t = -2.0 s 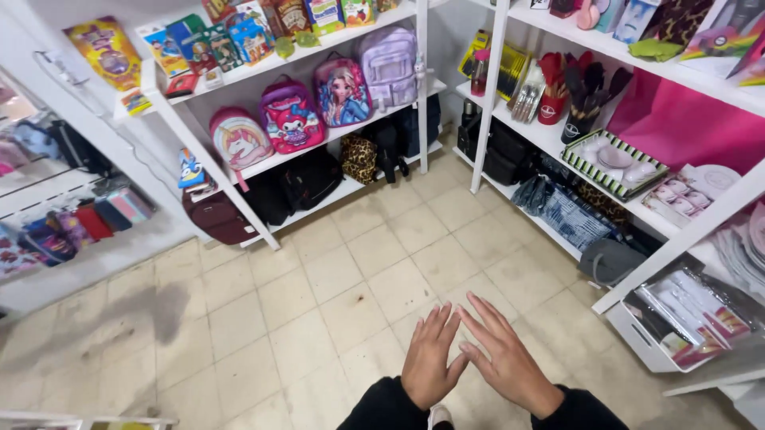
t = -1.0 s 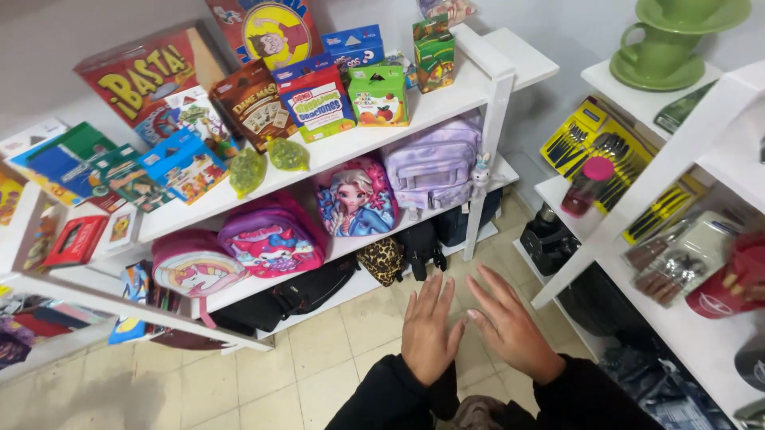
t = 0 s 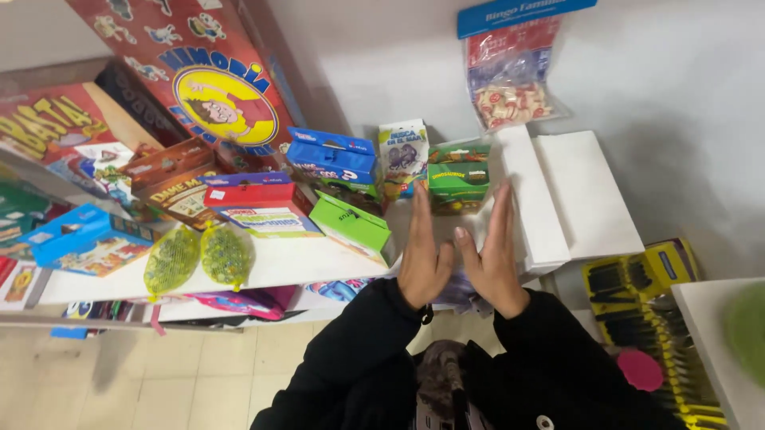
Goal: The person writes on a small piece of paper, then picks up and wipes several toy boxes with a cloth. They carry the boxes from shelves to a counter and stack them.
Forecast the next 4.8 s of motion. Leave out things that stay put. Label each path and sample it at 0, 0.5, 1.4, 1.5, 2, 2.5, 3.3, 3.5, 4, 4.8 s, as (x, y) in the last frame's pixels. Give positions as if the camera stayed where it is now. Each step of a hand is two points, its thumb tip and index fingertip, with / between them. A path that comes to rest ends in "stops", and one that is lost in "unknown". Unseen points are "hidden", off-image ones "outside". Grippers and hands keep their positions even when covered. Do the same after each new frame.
dark green dinosaur toy box: (458, 180) (464, 216) outside outside outside outside hidden hidden hidden hidden
left hand: (445, 240)/(420, 186) (437, 269)/(421, 217) outside outside outside unknown
right hand: (460, 229)/(507, 185) (463, 250)/(504, 216) outside outside outside unknown

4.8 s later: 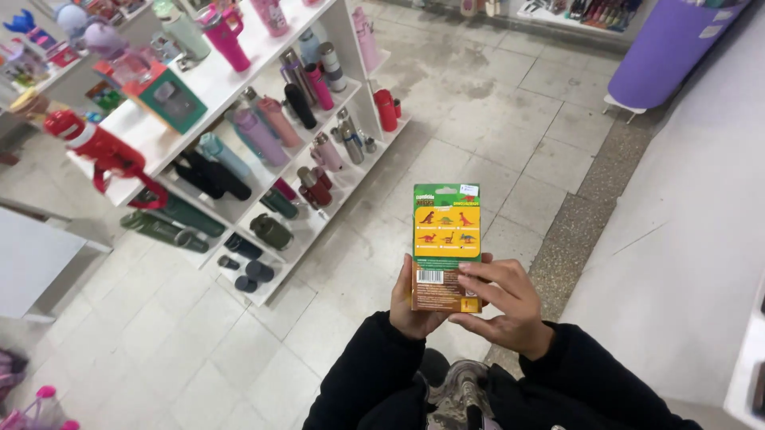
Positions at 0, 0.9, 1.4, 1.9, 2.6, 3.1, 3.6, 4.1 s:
dark green dinosaur toy box: (447, 250) outside outside outside outside outside outside outside
left hand: (405, 251)/(460, 239) (618, 4)/outside outside outside outside outside outside outside
right hand: (451, 319)/(461, 278) outside outside outside outside outside outside outside

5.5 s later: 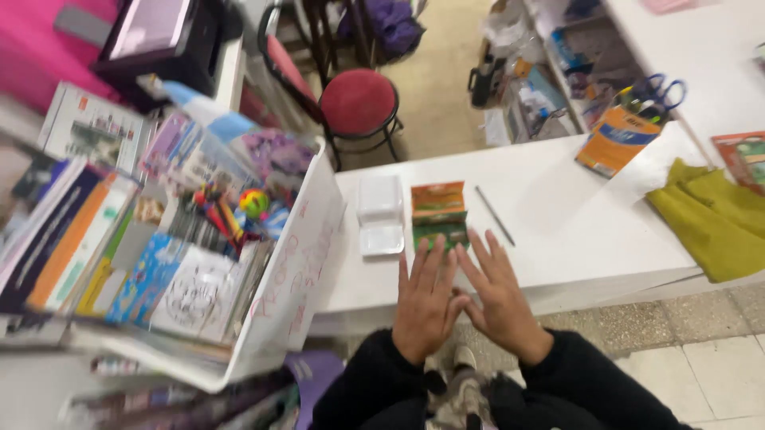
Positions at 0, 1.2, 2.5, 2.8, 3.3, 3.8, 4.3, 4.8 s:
left hand: (466, 298)/(448, 252) outside outside outside outside outside outside outside
right hand: (456, 294)/(457, 246) outside outside outside outside outside outside outside

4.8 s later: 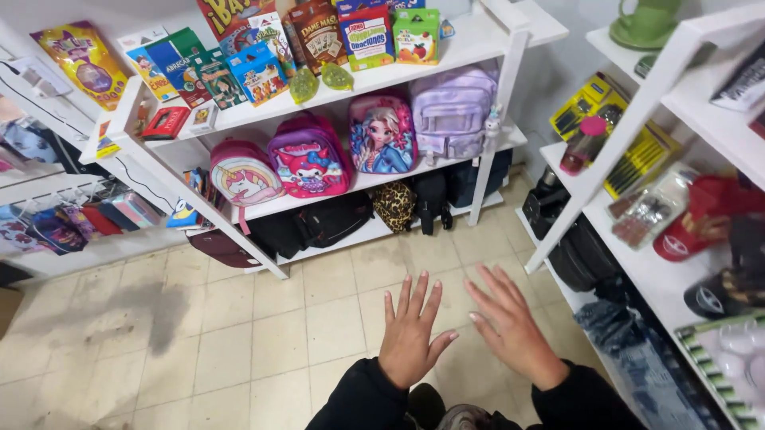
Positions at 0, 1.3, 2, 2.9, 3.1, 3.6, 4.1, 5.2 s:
light green modeling dough box with fruit pictures: (416, 37) (417, 49) (411, 60) (383, 139) (378, 187) (393, 376) outside hidden
left hand: (455, 335)/(437, 282) (431, 62)/(415, 37) (397, 46)/(397, 44) (390, 119)/(363, 129) (393, 170)/(358, 200) (426, 383)/outside outside unknown
right hand: (473, 316)/(467, 281) (435, 43)/(434, 27) (437, 48)/(433, 23) (415, 127)/(367, 109) (409, 163)/(357, 157) (411, 315)/(349, 352) outside unknown

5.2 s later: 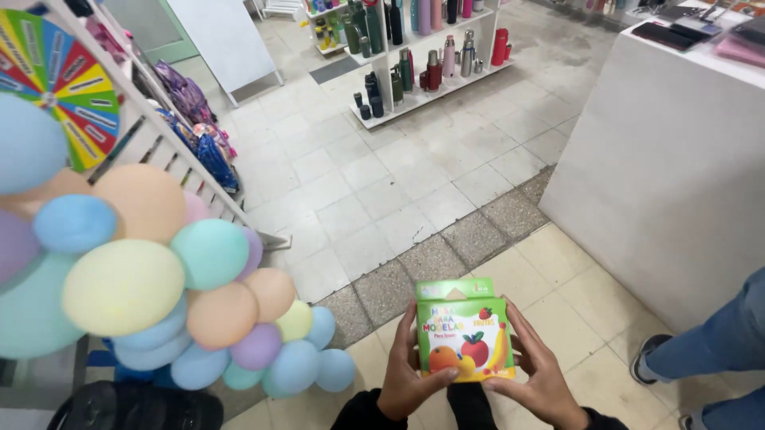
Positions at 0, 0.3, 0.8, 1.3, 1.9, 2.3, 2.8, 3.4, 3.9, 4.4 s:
light green modeling dough box with fruit pictures: (464, 331) (463, 146) (461, 35) outside outside outside outside outside outside outside
left hand: (455, 371)/(415, 300) (451, 176)/(425, 154) (444, 67)/(449, 65) outside outside outside outside outside outside outside
right hand: (483, 384)/(506, 304) (476, 184)/(498, 140) (450, 65)/(449, 46) outside outside outside outside outside outside outside

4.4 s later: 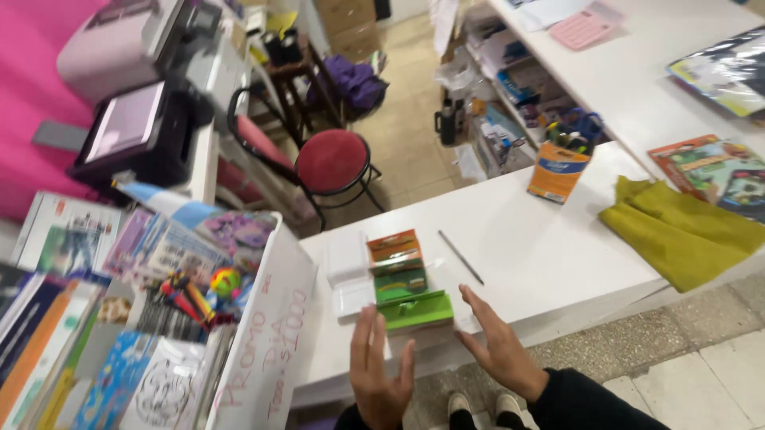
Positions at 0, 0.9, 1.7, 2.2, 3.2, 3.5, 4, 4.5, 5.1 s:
left hand: (414, 344)/(382, 315) outside outside outside outside outside outside outside outside
right hand: (457, 335)/(465, 285) outside outside outside outside outside outside outside outside

